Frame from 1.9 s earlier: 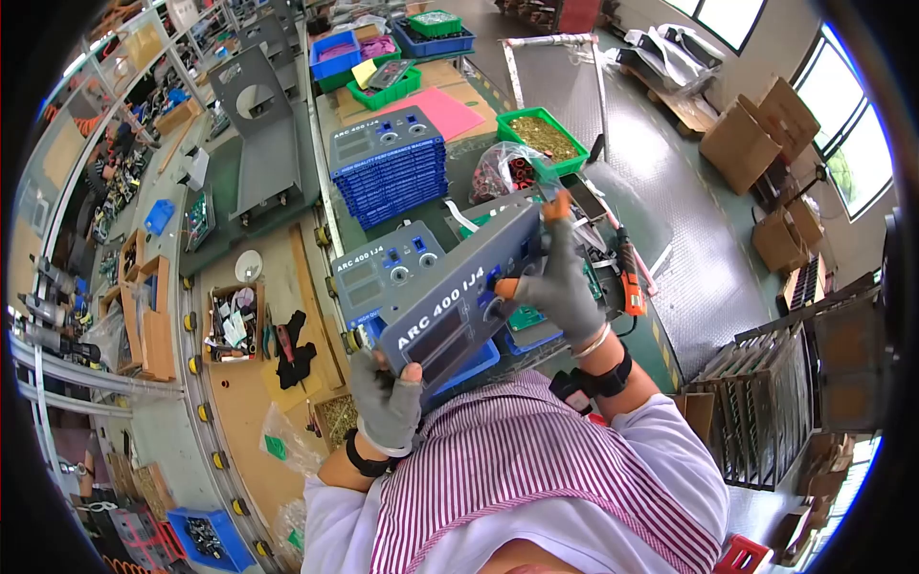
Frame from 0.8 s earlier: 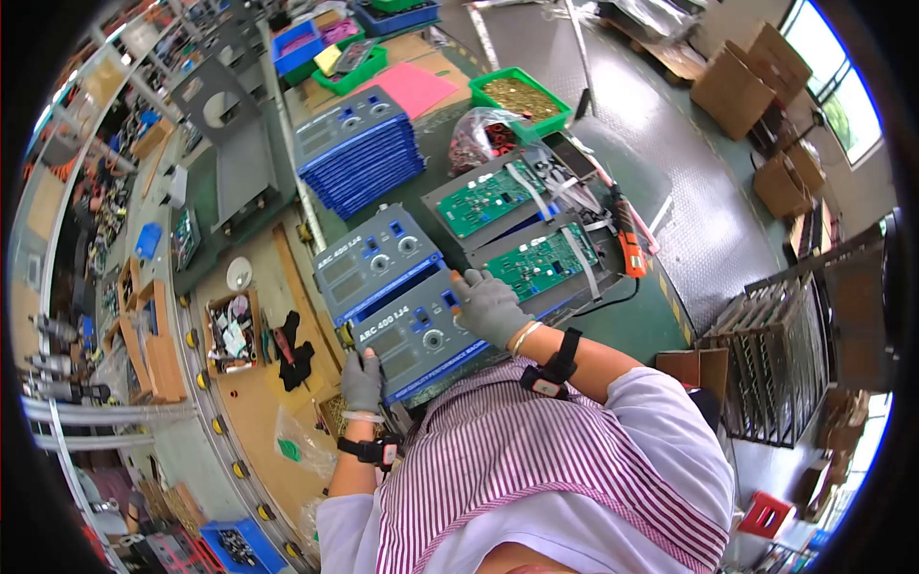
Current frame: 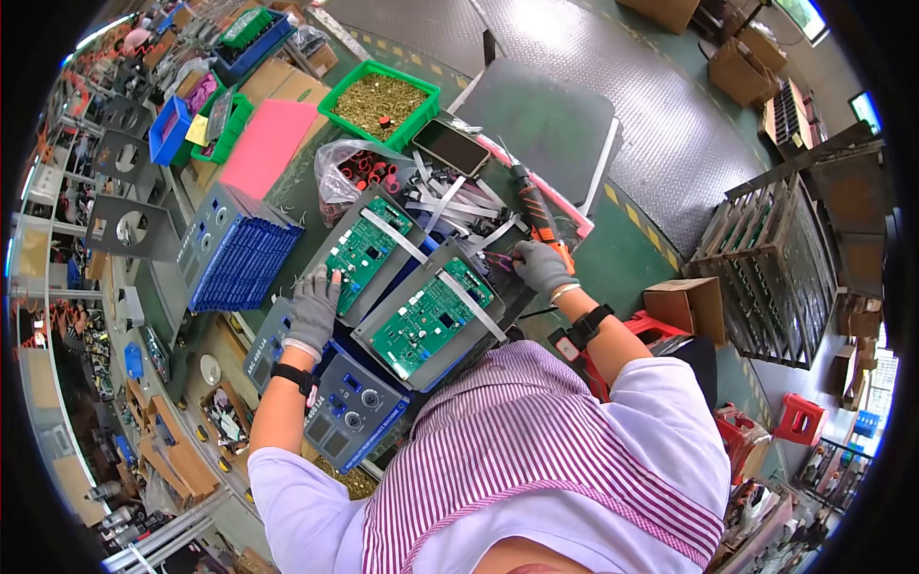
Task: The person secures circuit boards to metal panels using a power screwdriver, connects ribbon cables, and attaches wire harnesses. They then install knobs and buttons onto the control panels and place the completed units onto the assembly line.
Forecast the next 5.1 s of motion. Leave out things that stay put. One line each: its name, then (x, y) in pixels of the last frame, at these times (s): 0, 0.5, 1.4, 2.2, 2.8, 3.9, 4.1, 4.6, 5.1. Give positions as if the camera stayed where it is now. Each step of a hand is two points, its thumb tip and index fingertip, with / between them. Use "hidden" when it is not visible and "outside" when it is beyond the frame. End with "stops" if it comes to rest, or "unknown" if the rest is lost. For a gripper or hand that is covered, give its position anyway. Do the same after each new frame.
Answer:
grey ARC 400 control panel: (365, 253) (351, 228) (349, 312) (387, 321) (394, 288) (369, 249) stops
rocker switch with pink-sleeved wires: hidden hidden hidden hidden hidden (513, 247) (512, 242) (517, 262) (529, 279)
rocker switch with pink-sleeved wires: (505, 261) (522, 214) hidden hidden hidden hidden hidden hidden hidden
left hand: (326, 299)/(332, 272) (326, 263)/(316, 246) (304, 373)/(314, 341) (348, 422)/(342, 399) (353, 400)/(340, 377) (340, 296)/(318, 289) (389, 351)/(376, 325) (418, 394)/(416, 389) (398, 353)/(389, 357)
right hand: (516, 264)/(516, 254) (546, 216)/(535, 205) (410, 269)/(398, 249) (414, 291)/(452, 166) (420, 282)/(443, 148) (518, 260)/(516, 250) (526, 255)/(519, 246) (547, 277)/(527, 252) (559, 303)/(551, 273)

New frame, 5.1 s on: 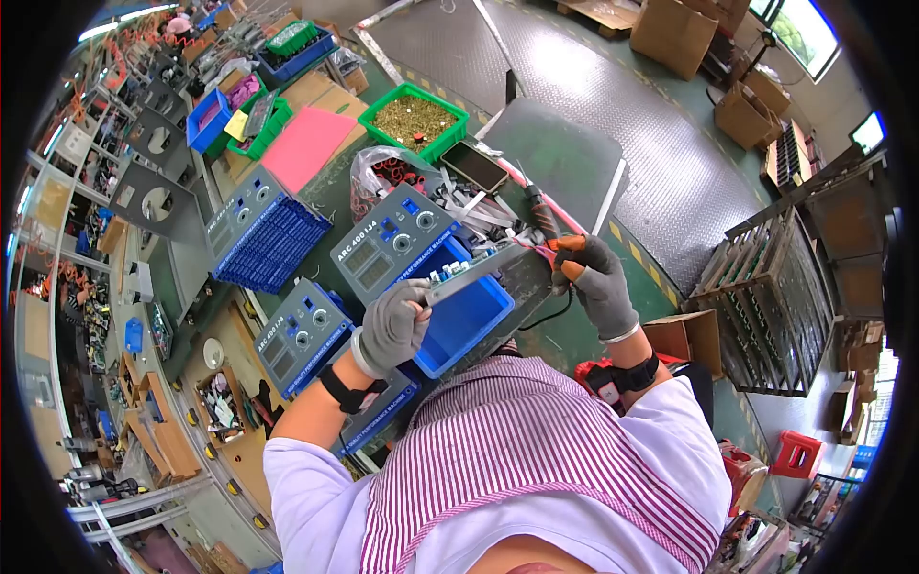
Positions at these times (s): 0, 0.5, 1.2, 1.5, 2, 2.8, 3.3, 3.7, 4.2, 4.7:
grey ARC 400 control panel: (468, 273) (483, 249) (462, 278) (466, 290) (455, 305) (430, 314) stops
rocker switch with pink-sleeved wires: (543, 251) (507, 247) hidden hidden hidden hidden hidden hidden hidden hidden
left hand: (427, 306)/(421, 303) (390, 254)/(382, 256) (394, 303)/(377, 307) (406, 350)/(396, 351) (373, 296)/(373, 292) (348, 438)/(332, 436) (371, 569)/(374, 569) (367, 571)/(370, 571) outside outside
right hand: (567, 271)/(561, 247) (531, 277)/(542, 261) (510, 263)/(529, 215) (505, 270)/(521, 195) (492, 266)/(500, 248) (482, 240)/(474, 229) (386, 395)/(371, 381) (375, 459)/(360, 450) (358, 494)/(343, 486) (359, 512)/(342, 508)

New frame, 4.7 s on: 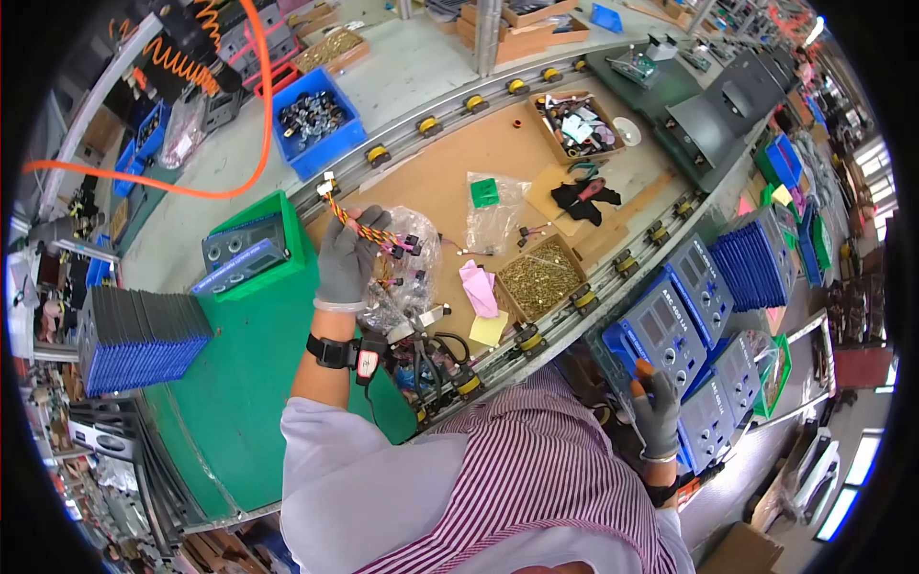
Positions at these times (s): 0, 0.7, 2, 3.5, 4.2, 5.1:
bunch of orange switch wire harnesses: (370, 232) (678, 324) hidden hidden (687, 246) (683, 252)
left hand: (352, 224)/(361, 214) (670, 306)/(677, 303) (390, 263)/(383, 268) (671, 239)/(658, 244) (693, 257)/(682, 247) (690, 261)/(674, 251)
right hand: (638, 388)/(643, 368) (698, 382)/(704, 347) (758, 351)/(765, 342) (748, 285)/(747, 275) (748, 323)/(748, 316) (724, 308)/(725, 304)

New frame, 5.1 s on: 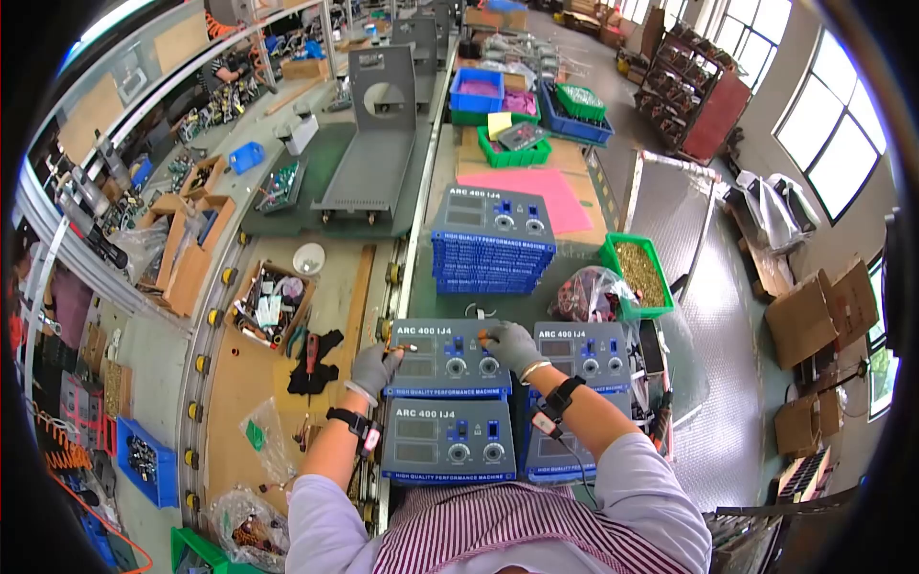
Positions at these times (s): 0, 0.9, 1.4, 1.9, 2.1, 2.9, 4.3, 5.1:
bunch of orange switch wire harnesses: (393, 350) (384, 339) (422, 384) (433, 407) (363, 407) (385, 427) (379, 422) (565, 417)
orange wire harness with switch: hidden hidden hidden (477, 401) (507, 424) (505, 418) hidden hidden
left hand: (403, 353)/(388, 354) (383, 341)/(373, 345) (420, 379)/(437, 369) (428, 423)/(437, 407) (372, 415)/(373, 409) (396, 433)/(389, 428) (377, 425)/(376, 425) (554, 408)/(562, 403)
right hand: (482, 345)/(484, 334) (490, 339)/(509, 324) (463, 416)/(460, 383) (502, 429)/(504, 409) (541, 444)/(536, 427) (540, 418)/(531, 410) (489, 427)/(515, 397) (614, 436)/(602, 422)

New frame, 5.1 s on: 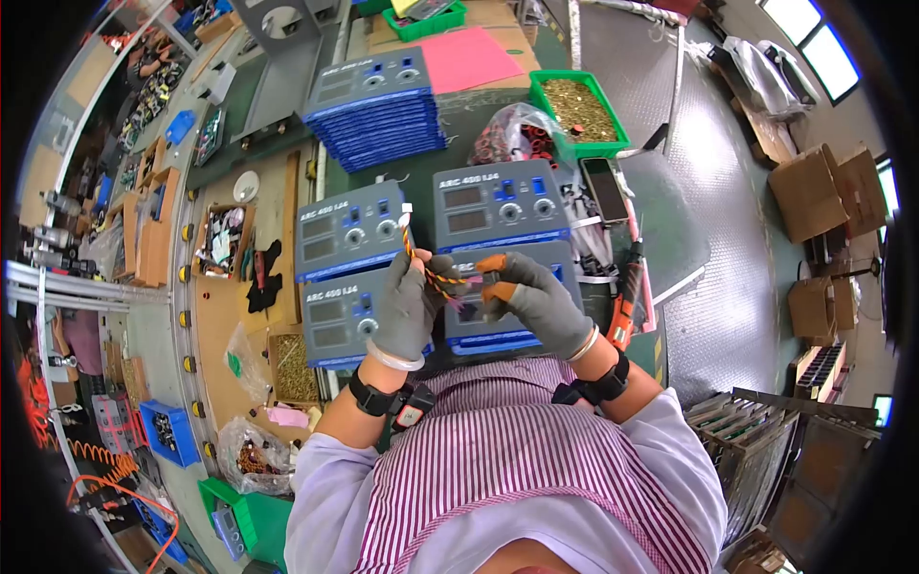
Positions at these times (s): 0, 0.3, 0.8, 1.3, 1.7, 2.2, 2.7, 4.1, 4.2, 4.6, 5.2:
bunch of orange switch wire harnesses: (427, 268) (442, 225) (467, 162) (509, 162) (510, 159) (511, 159) (516, 158) (461, 127) (473, 133) (506, 168) (595, 278)
orange wire harness with switch: hidden (572, 170) (580, 192) (564, 179) (568, 191) (564, 212) hidden hidden hidden hidden hidden
left hand: (413, 259)/(428, 253) (453, 235)/(456, 236) (462, 169)/(458, 163) (501, 167)/(491, 166) (502, 169)/(489, 166) (500, 168)/(490, 166) (506, 166)/(495, 164) (475, 122)/(484, 132) (479, 126)/(489, 132) (498, 156)/(512, 161) (478, 280)/(460, 246)
right hand: (500, 291)/(482, 272) (604, 207)/(605, 190) (598, 216)/(595, 206) (577, 202)/(577, 191) (585, 213)/(585, 203) (582, 234)/(580, 226) (541, 194)/(551, 185) (563, 189)/(571, 164) (547, 203)/(552, 175) (557, 231)/(552, 204) (646, 277)/(640, 275)

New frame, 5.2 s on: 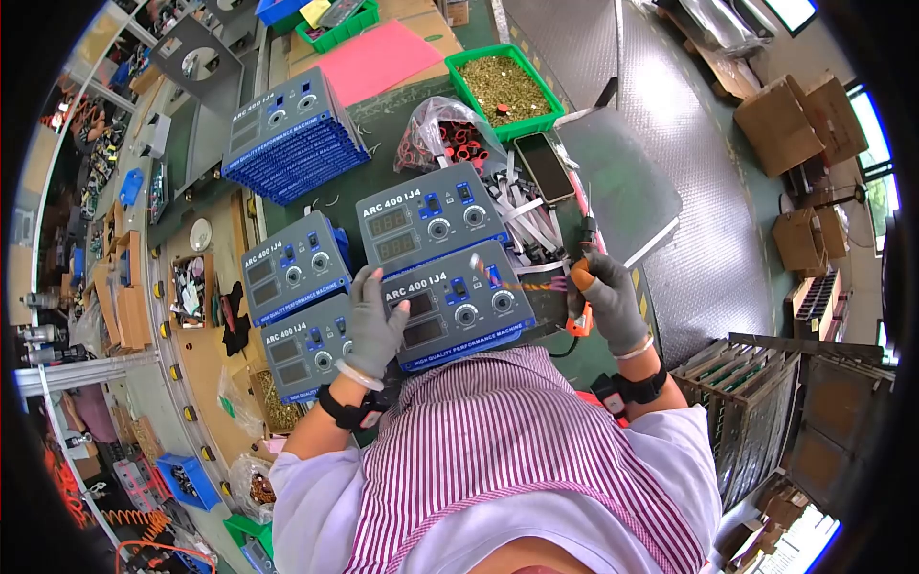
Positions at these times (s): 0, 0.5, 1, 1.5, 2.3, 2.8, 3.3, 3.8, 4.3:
left hand: (406, 302)/(382, 272) (399, 307)/(377, 281) (394, 308)/(374, 297) (395, 306)/(375, 291) (397, 306)/(377, 289) (305, 314)/(292, 305) (294, 275)/(286, 278) (322, 262)/(315, 259) (312, 271)/(301, 272)
right hand: (578, 276)/(572, 274) (582, 269)/(577, 274) (499, 286)/(509, 277) (487, 278)/(499, 269) (487, 275)/(502, 263) (497, 239)/(503, 226) (474, 218)/(477, 212) (472, 161)/(474, 154) (445, 156)/(455, 141)

